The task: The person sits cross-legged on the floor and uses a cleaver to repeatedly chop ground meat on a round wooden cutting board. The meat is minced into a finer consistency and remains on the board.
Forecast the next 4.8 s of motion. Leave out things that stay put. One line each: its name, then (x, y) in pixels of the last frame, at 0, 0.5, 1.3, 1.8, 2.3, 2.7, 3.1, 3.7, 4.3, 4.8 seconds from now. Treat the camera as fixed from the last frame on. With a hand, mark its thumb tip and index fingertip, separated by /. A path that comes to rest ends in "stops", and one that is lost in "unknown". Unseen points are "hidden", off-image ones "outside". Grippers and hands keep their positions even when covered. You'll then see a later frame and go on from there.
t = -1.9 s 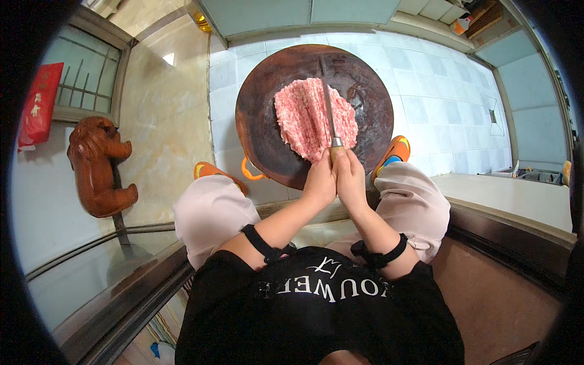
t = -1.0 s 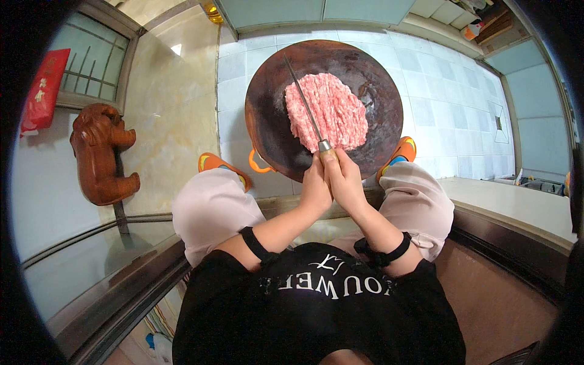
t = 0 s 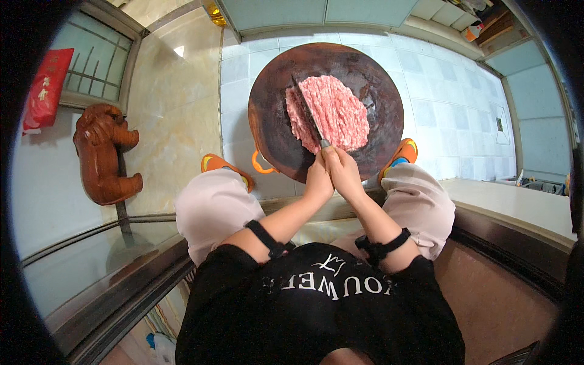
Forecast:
steel cleaver with wooden handle: (308, 115) (299, 119) (301, 110) (305, 112) (303, 110) (305, 106) (311, 104) (315, 105) stops
left hand: (333, 153)/(330, 152) (333, 159)/(326, 154) (332, 155)/(328, 151) (327, 146)/(327, 146) (326, 144)/(327, 145) (329, 147)/(328, 147) stops
right hand: (329, 150)/(328, 158) (322, 154)/(323, 158) (322, 153)/(326, 158) (322, 143)/(324, 151) (321, 142)/(322, 148) (323, 143)/(324, 149) (330, 139)/(328, 149) (331, 139)/(329, 150) (331, 141)/(328, 152) (332, 144)/(329, 153)

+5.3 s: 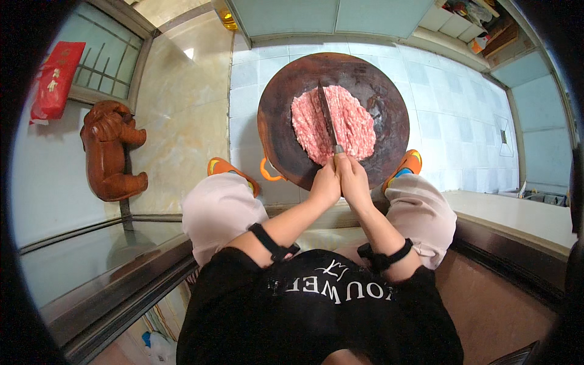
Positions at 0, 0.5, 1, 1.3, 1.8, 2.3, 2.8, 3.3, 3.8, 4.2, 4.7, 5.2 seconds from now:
steel cleaver with wooden handle: (328, 119) (313, 124) (321, 123) (368, 119) (352, 174) (367, 180) (358, 173) (341, 123) (344, 101) (341, 75) (339, 113) (328, 112)
pile of pink minced meat: (335, 124) (335, 124) (335, 124) (335, 124) (335, 124) (335, 124) (332, 127) (326, 101) (331, 116) stops
left hand: (344, 161)/(340, 164) (337, 164)/(333, 161) (327, 161)/(324, 161) (264, 130)/(256, 127) (272, 137)/(264, 138) (271, 141)/(262, 143) (270, 145)/(262, 143) (272, 146)/(263, 144) (272, 146)/(264, 144) (271, 143)/(258, 140) (337, 154)/(341, 161) (333, 147)/(342, 152)
right hand: (341, 155)/(338, 166) (330, 162)/(329, 166) (330, 155)/(327, 168) (368, 159)/(364, 166) (398, 191)/(398, 176) (406, 187)/(406, 173) (391, 173)/(393, 160) (377, 104)/(388, 111) (376, 76)/(395, 99) (378, 106)/(376, 106) (344, 150)/(353, 139) (343, 151)/(342, 147)

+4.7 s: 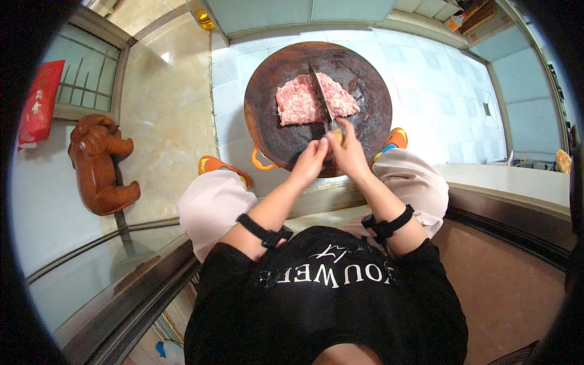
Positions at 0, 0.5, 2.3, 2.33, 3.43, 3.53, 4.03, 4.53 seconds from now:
steel cleaver with wooden handle: (322, 98) (312, 97) (303, 94) (304, 95) (309, 92) (308, 100) (314, 95) (314, 90)
left hand: (325, 137)/(329, 144) (320, 131)/(329, 135) (317, 134)/(320, 135) (317, 133)/(320, 135) (321, 133)/(324, 132) stops
right hand: (330, 133)/(338, 122) (330, 133)/(329, 130) (316, 134)/(319, 131) (315, 134)/(319, 130) (321, 134)/(324, 129) stops

